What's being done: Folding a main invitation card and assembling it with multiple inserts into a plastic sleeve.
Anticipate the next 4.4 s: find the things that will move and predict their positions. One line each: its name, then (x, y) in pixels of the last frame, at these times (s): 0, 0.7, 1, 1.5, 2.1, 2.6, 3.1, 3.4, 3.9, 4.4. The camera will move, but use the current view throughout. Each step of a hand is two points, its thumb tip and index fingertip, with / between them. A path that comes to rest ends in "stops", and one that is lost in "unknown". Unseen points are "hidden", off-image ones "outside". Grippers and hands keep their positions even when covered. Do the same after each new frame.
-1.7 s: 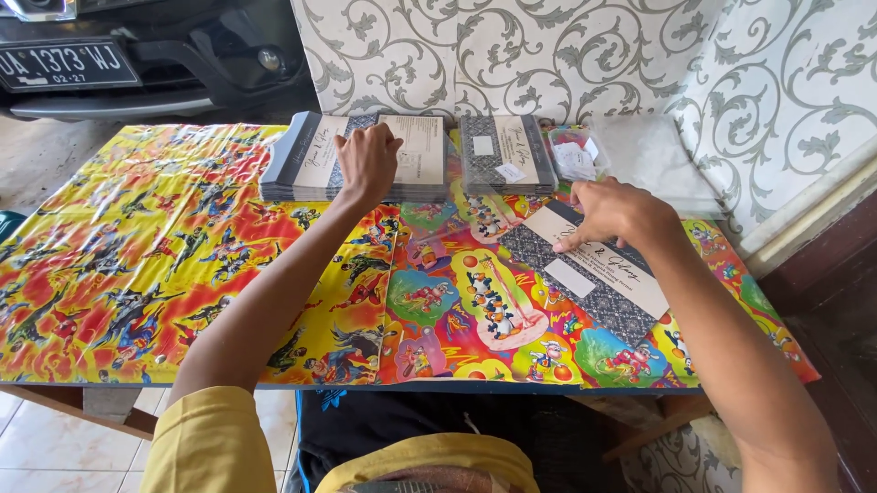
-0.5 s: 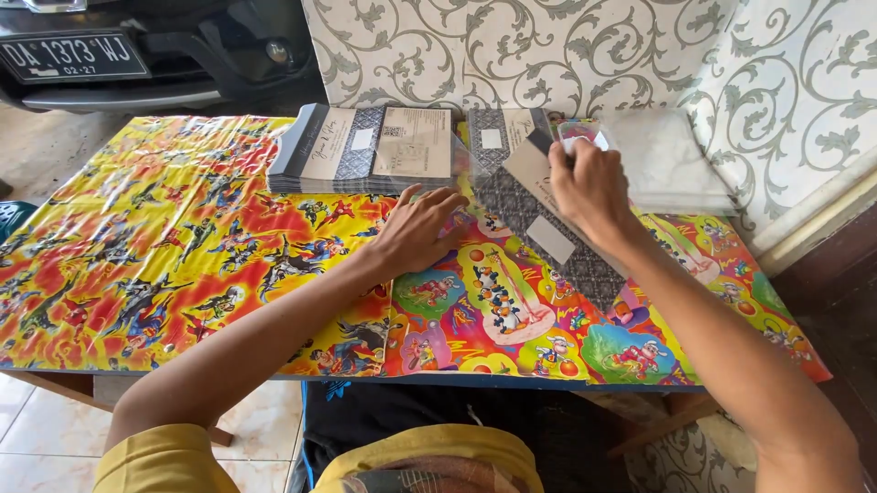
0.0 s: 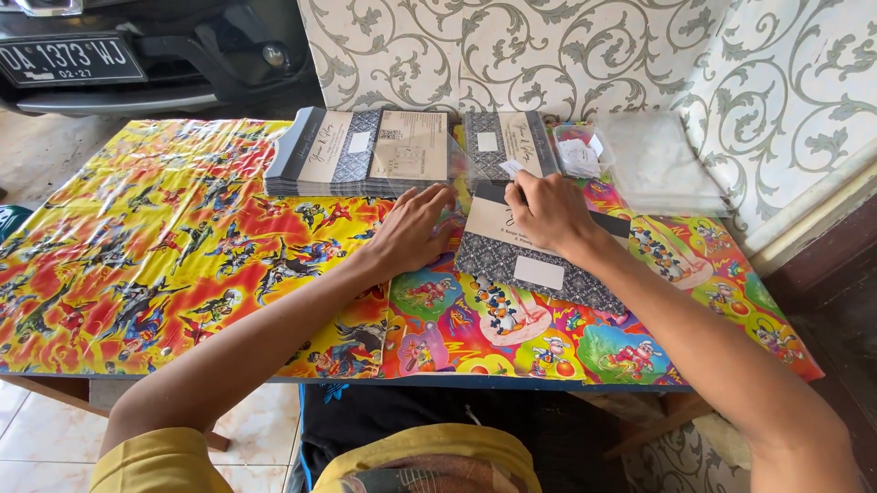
navy and beige folded invitation card: (540, 251) (551, 260) (551, 261) (554, 263) (528, 266) (518, 263) (513, 268) (507, 269) (497, 267) (496, 266)
left hand: (453, 225)/(456, 208) (444, 219)/(447, 211) (448, 223)/(445, 218) (435, 215)/(441, 213) (434, 211)/(452, 201) (435, 216)/(456, 204) (433, 216)/(458, 210) (434, 219)/(452, 208) (426, 210)/(411, 210) (424, 206)/(398, 185)
right hand: (507, 190)/(520, 205) (514, 212)/(526, 232) (515, 217)/(525, 232) (513, 213)/(518, 225) (511, 217)/(503, 220) (517, 214)/(514, 212) (519, 213)/(517, 217) (522, 217)/(523, 223) (515, 218)/(519, 223) (517, 223)/(518, 220)

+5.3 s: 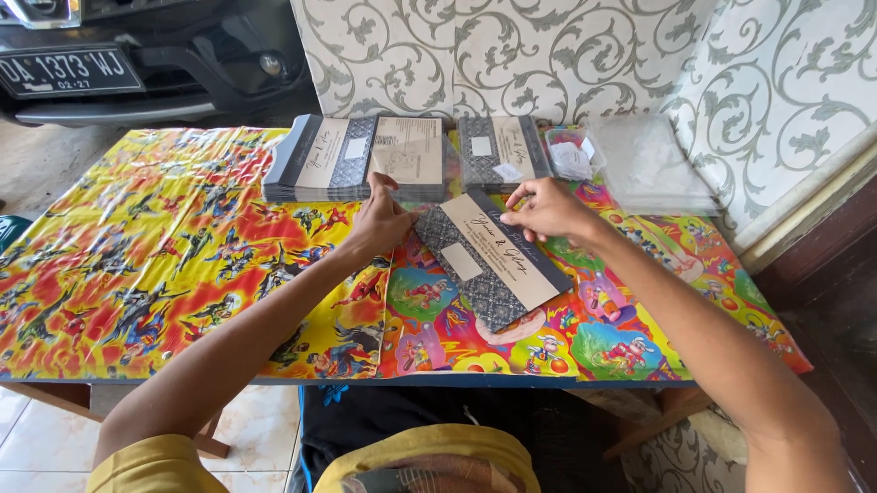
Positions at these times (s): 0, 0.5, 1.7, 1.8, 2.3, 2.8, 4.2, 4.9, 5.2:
navy and beige folded invitation card: (491, 260) (483, 250) (482, 246) (483, 246) (481, 245) (468, 235) (446, 201) (436, 183) (434, 177)
clear plastic sleeve: (414, 166) (417, 161) (420, 159) (420, 157) (420, 156) (418, 151) (426, 170) (431, 175) (433, 174)
left hand: (415, 215)/(397, 189) (415, 215)/(396, 188) (416, 211)/(396, 187) (415, 210)/(396, 187) (416, 210)/(398, 187) (417, 209)/(398, 187) (418, 209)/(399, 187) (421, 204)/(402, 183) (455, 225)/(443, 197)
right hand: (511, 220)/(513, 208) (510, 217)/(512, 206) (504, 219)/(508, 206) (506, 217)/(512, 207) (506, 216)/(508, 210) (503, 217)/(504, 208) (489, 250)/(490, 234) (478, 230)/(485, 228) (474, 230)/(486, 220)

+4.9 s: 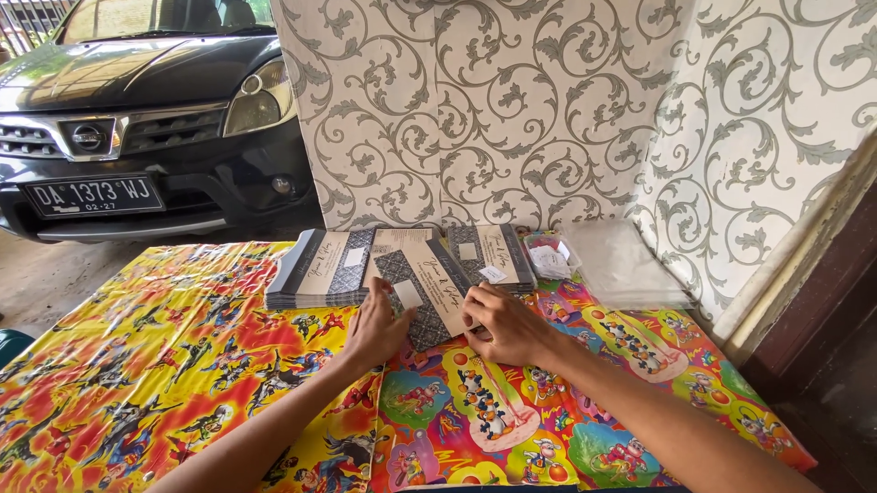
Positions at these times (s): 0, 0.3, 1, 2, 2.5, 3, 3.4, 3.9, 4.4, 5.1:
left hand: (413, 311)/(396, 292) (445, 330)/(432, 304) (439, 326)/(437, 317) (435, 319)/(439, 312) (437, 322)/(437, 311) (436, 323)/(434, 312) stops
right hand: (468, 333)/(474, 331) (464, 333)/(475, 323) (533, 257)/(547, 252) (530, 270)/(550, 274) (529, 270)/(551, 277) (531, 267)/(555, 280) (528, 270)/(555, 277) (526, 270)/(550, 273) (528, 267)/(553, 275) (561, 261)/(565, 263)

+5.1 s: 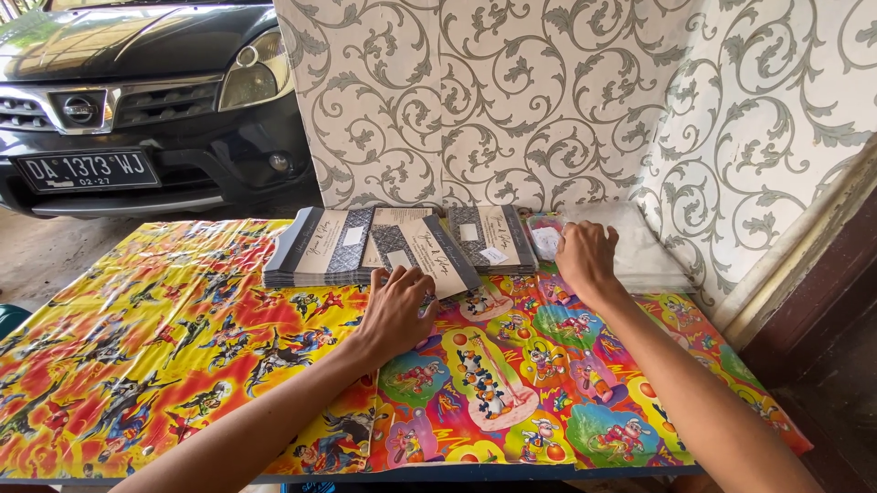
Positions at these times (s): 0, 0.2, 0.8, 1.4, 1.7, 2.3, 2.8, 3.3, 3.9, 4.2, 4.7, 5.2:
small white paper insert: hidden hidden hidden hidden (548, 237) (467, 262) (458, 282) (426, 261) (432, 259) (442, 264) (464, 280) (456, 295)
left hand: (435, 301)/(431, 296) (435, 302)/(431, 295) (436, 303)/(431, 295) (433, 302)/(432, 296) (432, 303)/(434, 294) (426, 277)/(431, 278) (444, 289)/(443, 289) (412, 270)/(417, 273) (418, 271)/(420, 277) (425, 278)/(427, 287) (448, 295)/(446, 298) (444, 286)/(438, 289)
right hand: (564, 243)/(568, 245) (563, 240)/(567, 244) (543, 242)/(559, 253) (543, 248)/(561, 258) (547, 241)/(560, 245) (483, 267)/(480, 269) (473, 280)/(473, 285) (533, 230)/(529, 229) (557, 235)/(555, 233) (480, 270)/(478, 257) (458, 294)/(465, 289) (456, 285)/(461, 304)

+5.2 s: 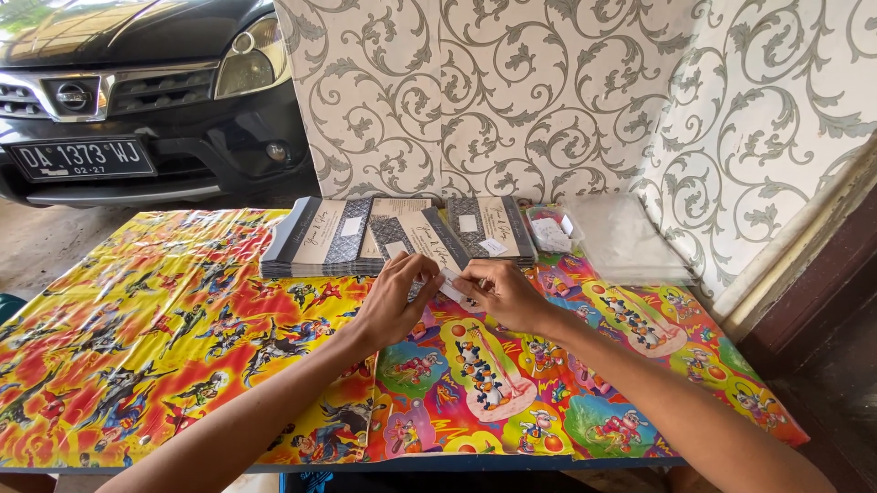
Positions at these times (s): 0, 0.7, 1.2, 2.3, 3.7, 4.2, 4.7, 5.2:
small white paper insert: (454, 289) (446, 286) (458, 273) (457, 283) (449, 282) (452, 281) (428, 264) (429, 262)
left hand: (441, 279)/(435, 283) (430, 278)/(425, 294) (435, 291)/(431, 282) (427, 286)/(427, 287) (429, 299)/(429, 286) (429, 298)/(429, 287) (420, 279)/(413, 281) (411, 278)/(390, 278)
right hand: (454, 279)/(458, 297) (471, 285)/(459, 289) (473, 274)/(475, 280) (469, 286)/(470, 291) (459, 293)/(466, 294) (472, 301)/(479, 303) (483, 281)/(479, 273) (488, 268)/(505, 256)

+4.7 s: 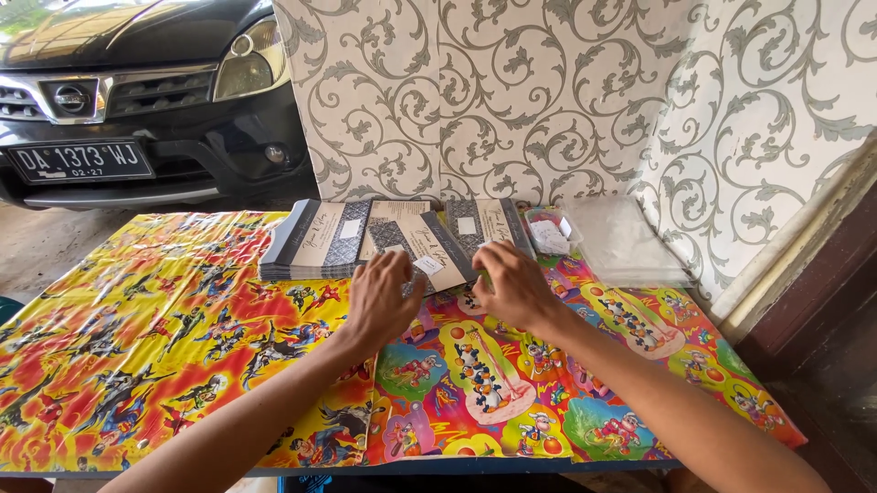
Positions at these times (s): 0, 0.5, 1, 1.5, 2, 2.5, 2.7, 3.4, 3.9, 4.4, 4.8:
navy and beige folded invitation card: (421, 252) (421, 252) (422, 250) (425, 243) (424, 247) (428, 249) (432, 251) (433, 258) (441, 266) (446, 269) (451, 273)
clear plastic sleeve: (421, 252) (421, 252) (422, 252) (425, 246) (424, 250) (428, 252) (433, 254) (433, 260) (441, 269) (446, 272) (451, 276)
small white paper insert: (428, 264) (428, 263) (429, 261) (431, 257) (431, 259) (434, 253) (437, 258) (444, 272) (449, 277) (449, 283) (455, 285)
left hand: (419, 279)/(412, 282) (410, 278)/(389, 279) (402, 283)/(386, 260) (401, 286)/(382, 255) (403, 282)/(384, 254) (397, 267)/(384, 252) (399, 273)/(391, 262) (451, 325)/(445, 303) (441, 321)/(439, 316) (443, 314)/(439, 324) (442, 322)/(437, 327)
right hand: (482, 281)/(478, 274) (487, 269)/(504, 257) (485, 281)/(500, 256) (489, 281)/(500, 255) (486, 268)/(502, 247) (490, 254)/(508, 241) (465, 279)/(485, 253) (461, 309)/(471, 308) (471, 311)/(483, 311) (479, 325)/(489, 315) (481, 328)/(489, 322)

